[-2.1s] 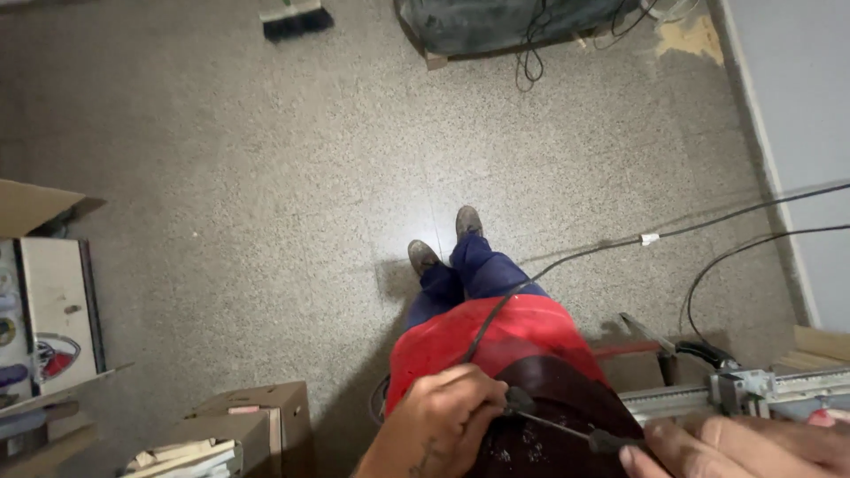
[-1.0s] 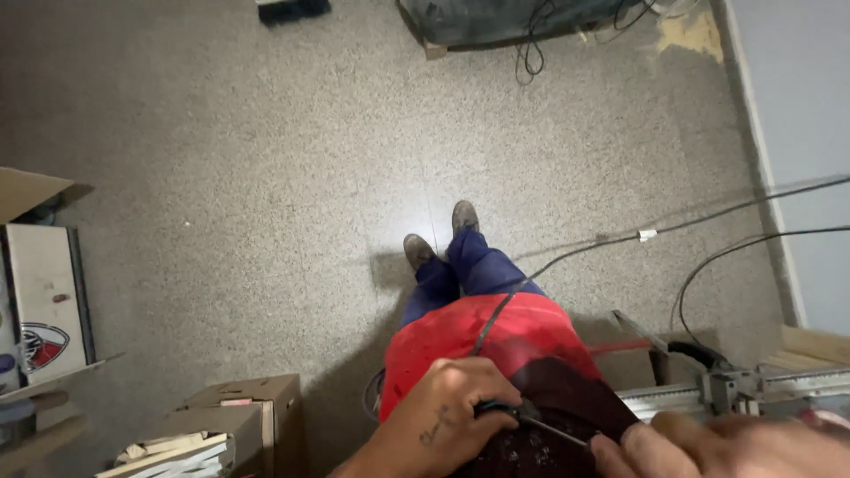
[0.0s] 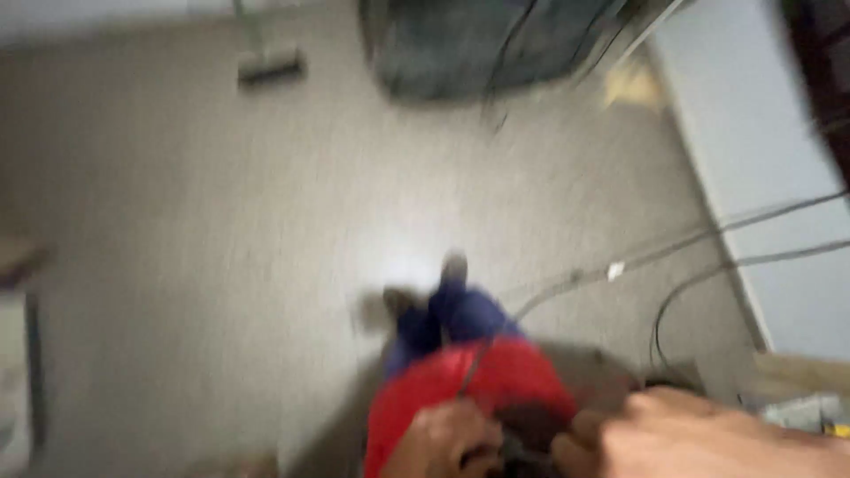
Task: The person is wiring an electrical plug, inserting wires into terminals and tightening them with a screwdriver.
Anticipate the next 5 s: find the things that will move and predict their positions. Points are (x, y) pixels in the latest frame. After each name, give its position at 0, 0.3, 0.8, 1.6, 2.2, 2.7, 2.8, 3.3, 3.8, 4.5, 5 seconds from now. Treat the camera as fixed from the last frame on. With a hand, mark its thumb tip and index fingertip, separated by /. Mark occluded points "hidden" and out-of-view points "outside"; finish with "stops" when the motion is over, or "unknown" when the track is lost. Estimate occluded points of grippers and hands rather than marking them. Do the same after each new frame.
screwdriver with black and orange handle: (558, 462) (624, 304) (768, 278) (841, 385) (573, 460) outside outside outside outside outside outside
black socket plug on a power cord: (505, 454) (493, 343) (721, 247) (732, 328) (541, 364) (554, 384) (557, 372) (597, 430) (635, 467) (655, 470) (612, 441)
small orange and black cable clamp: hidden hidden hidden outside outside outside outside outside outside (645, 476) (626, 460)
left hand: (501, 450)/(499, 453) (476, 358)/(488, 338) (679, 239)/(700, 208) (649, 274)/(658, 289) (538, 335)/(516, 327) (541, 370)/(529, 370) (536, 363)/(530, 364) (569, 417)/(572, 420) (619, 442)/(618, 441) (652, 434)/(644, 428) (584, 387)/(584, 407)
right hand: outside (614, 326)/(629, 307) (709, 257)/(680, 229) outside/(818, 307) (588, 435)/(612, 423) outside outside outside outside outside/(658, 470) (635, 464)/(641, 456)

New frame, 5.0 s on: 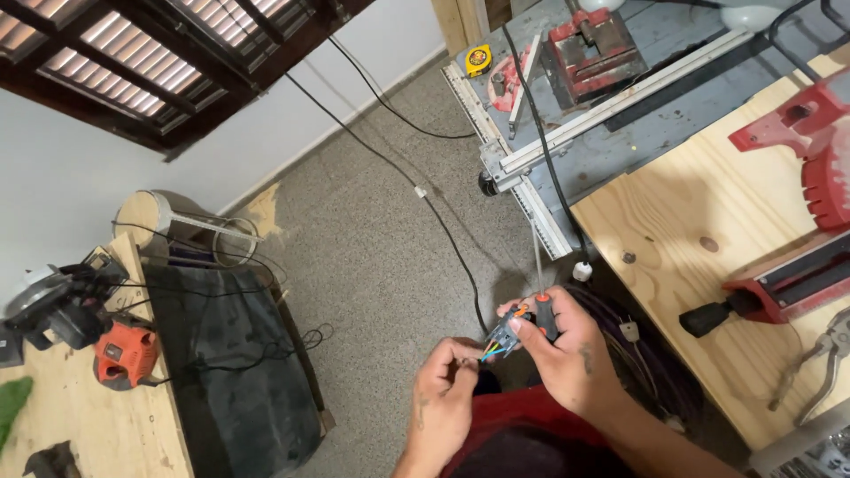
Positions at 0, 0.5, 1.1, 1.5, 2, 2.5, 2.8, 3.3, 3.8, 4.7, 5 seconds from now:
screwdriver with black and orange handle: (542, 299) (558, 289) (508, 347) (496, 347) (517, 323) (515, 325) (522, 323) (516, 327) (511, 327) (516, 308) (516, 321)
black socket plug on a power cord: (505, 336) (492, 330) (481, 323) (476, 323) (465, 321) (470, 326) (473, 326) (475, 334) (468, 333) (478, 343) (490, 348)
small orange and black cable clamp: (521, 311) (533, 296) (487, 352) (479, 358) (480, 352) (483, 357) (485, 356) (478, 362) (475, 365) (474, 371) (478, 376)
left hand: (470, 364)/(485, 366) (483, 371)/(477, 373) (480, 373)/(468, 364) (472, 373)/(463, 363) (466, 373)/(458, 367) (473, 377)/(463, 370) (470, 378)/(461, 371) (464, 373)/(460, 351) (465, 373)/(456, 356) (477, 374)/(464, 350) (476, 383)/(462, 361)
right hand: (515, 321)/(509, 311) (532, 311)/(534, 315) (493, 357)/(506, 359) (482, 364)/(492, 363) (489, 358)/(484, 340) (488, 360)/(480, 348) (496, 354)/(492, 340) (493, 361)/(491, 362) (490, 356)/(489, 360) (501, 340)/(479, 295) (494, 353)/(478, 333)

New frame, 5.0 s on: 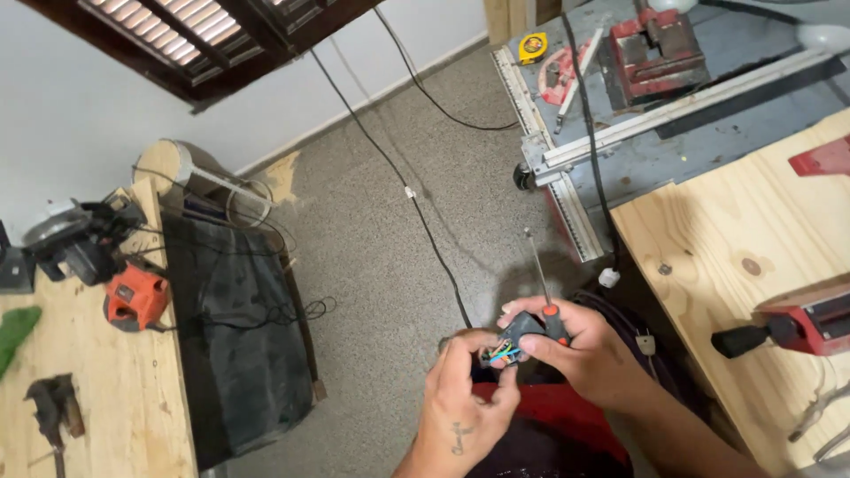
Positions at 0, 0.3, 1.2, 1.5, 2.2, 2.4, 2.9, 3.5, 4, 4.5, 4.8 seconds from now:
screwdriver with black and orange handle: (551, 311) (552, 316) (563, 316) (560, 323) (558, 337) (557, 343) (566, 347) (563, 346) (573, 352) stops
black socket plug on a power cord: (523, 333) (523, 335) (528, 336) (528, 344) (526, 360) (525, 364) (530, 370) (531, 368) (537, 366) (541, 372) (542, 377)
small orange and black cable clamp: (507, 360) (501, 359) (499, 360) (502, 366) (500, 385) (499, 391) (502, 392) (506, 383) (513, 374) (513, 382) (513, 387)
left hand: (506, 366)/(496, 342) (501, 369)/(488, 339) (504, 365)/(475, 327) (507, 371)/(472, 327) (508, 388)/(473, 346) (502, 390)/(463, 346) (503, 393)/(489, 376) (495, 384)/(488, 386) (507, 381)/(501, 363) (517, 392)/(517, 375) (518, 394)/(506, 373)
right hand: (524, 340)/(509, 318) (525, 344)/(510, 325) (530, 349)/(527, 322) (528, 356)/(525, 327) (523, 376)/(521, 344) (523, 381)/(518, 350) (518, 395)/(524, 360) (516, 389)/(525, 359) (520, 382)/(533, 353) (523, 393)/(536, 365) (524, 402)/(542, 369)

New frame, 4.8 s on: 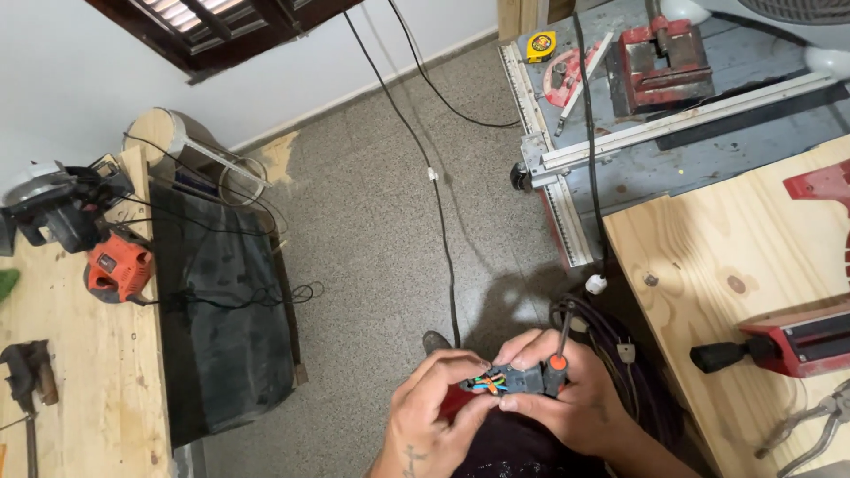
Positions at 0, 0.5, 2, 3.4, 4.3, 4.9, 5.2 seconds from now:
screwdriver with black and orange handle: (558, 362) (574, 378) (636, 467) (643, 449) (623, 424) (589, 384) (562, 342)
black socket plug on a power cord: (522, 380) (538, 397) (561, 456) (577, 437) (582, 422) (539, 368) (507, 354)
small orange and black cable clamp: (491, 388) (510, 406) (549, 466) hidden (545, 427) (514, 384) (477, 359)
left hand: (497, 395)/(486, 373) (509, 410)/(506, 404) (556, 470)/(542, 448) (557, 448)/(538, 438) (546, 437)/(543, 423) (516, 385)/(501, 376) (480, 362)/(470, 353)
right hand: (502, 403)/(522, 372) (516, 422)/(537, 385) (549, 477)/(578, 460) (560, 464)/(594, 443) (552, 445)/(560, 414) (542, 395)/(542, 344) (519, 365)/(515, 332)

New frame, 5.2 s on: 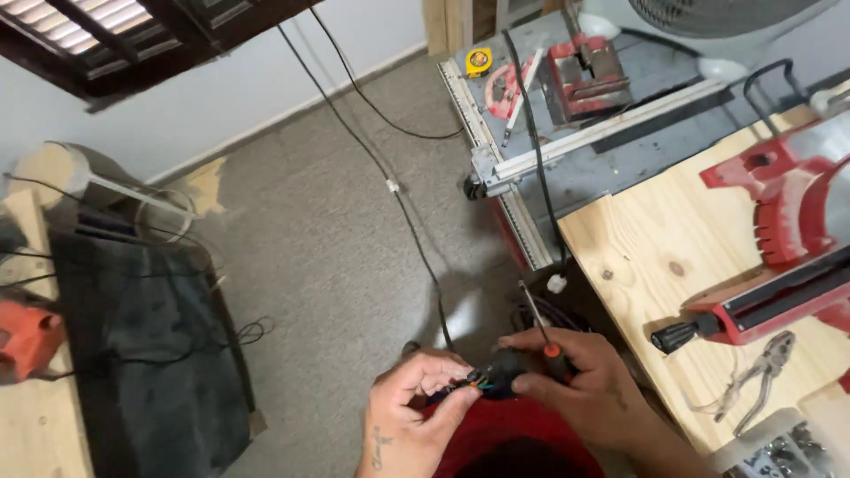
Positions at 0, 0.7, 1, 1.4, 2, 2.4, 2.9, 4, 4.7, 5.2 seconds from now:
screwdriver with black and orange handle: (552, 352) (470, 363) (458, 367) (434, 362) (441, 424) (390, 423) (361, 420) outside outside outside
black socket plug on a power cord: (502, 373) (415, 377) (409, 378) (396, 375) (380, 338) (362, 333) (366, 336) (355, 345) (328, 356) (341, 364)
small orange and black cable clamp: (474, 384) hidden hidden hidden (374, 359) (353, 359) (355, 361) (347, 372) (324, 382) (330, 387)
left hand: (476, 385)/(467, 379) (391, 379)/(392, 379) (385, 384)/(386, 378) (377, 384)/(383, 373) (364, 358)/(373, 340) (344, 361)/(353, 344) (347, 363)/(357, 346) (339, 377)/(342, 350) (318, 394)/(306, 374) (333, 397)/(320, 377)
right hand: (514, 381)/(504, 348) (422, 390)/(429, 365) (405, 396)/(419, 367) (396, 391)/(408, 356) (435, 445)/(439, 398) (381, 444)/(387, 419) (363, 439)/(360, 417) outside outside outside

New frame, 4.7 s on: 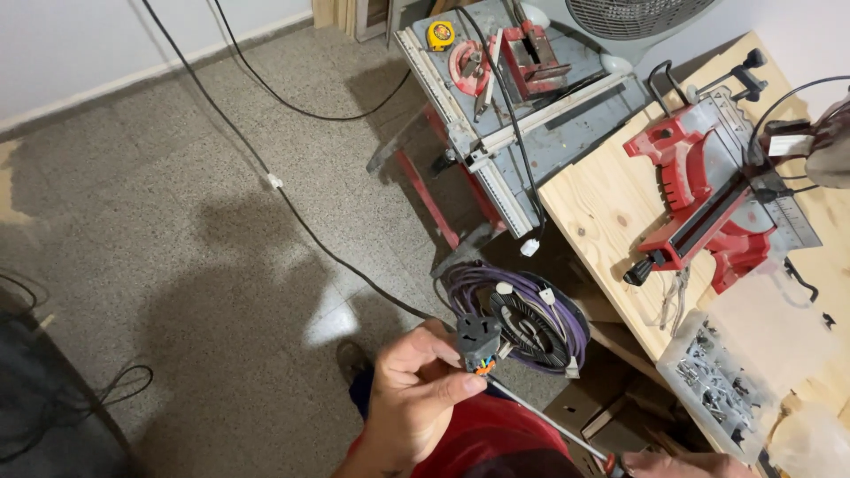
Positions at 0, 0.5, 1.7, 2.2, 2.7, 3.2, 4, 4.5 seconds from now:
screwdriver with black and orange handle: (611, 463) (611, 452) (601, 449) (603, 461) (596, 451) (586, 447) (565, 460) (572, 458)
black socket plug on a power cord: (477, 341) (482, 347) (503, 351) (513, 353) (507, 343) (504, 342) (494, 344) (498, 346)
small orange and black cable clamp: (485, 369) (479, 375) (499, 379) (505, 381) (498, 370) (492, 369) stops
left hand: (479, 384)/(458, 367) (485, 384)/(462, 368) (502, 385)/(488, 378) (507, 386)/(496, 379) (498, 377)/(493, 376) (490, 372)/(486, 374) (484, 374)/(477, 370) (484, 373)/(479, 373)
right hand: (709, 445)/(674, 436) outside/(622, 449) (615, 462)/(616, 458) outside/(609, 476) (598, 470)/(606, 451) (580, 469)/(593, 448) outside/(554, 461) outside/(576, 469)

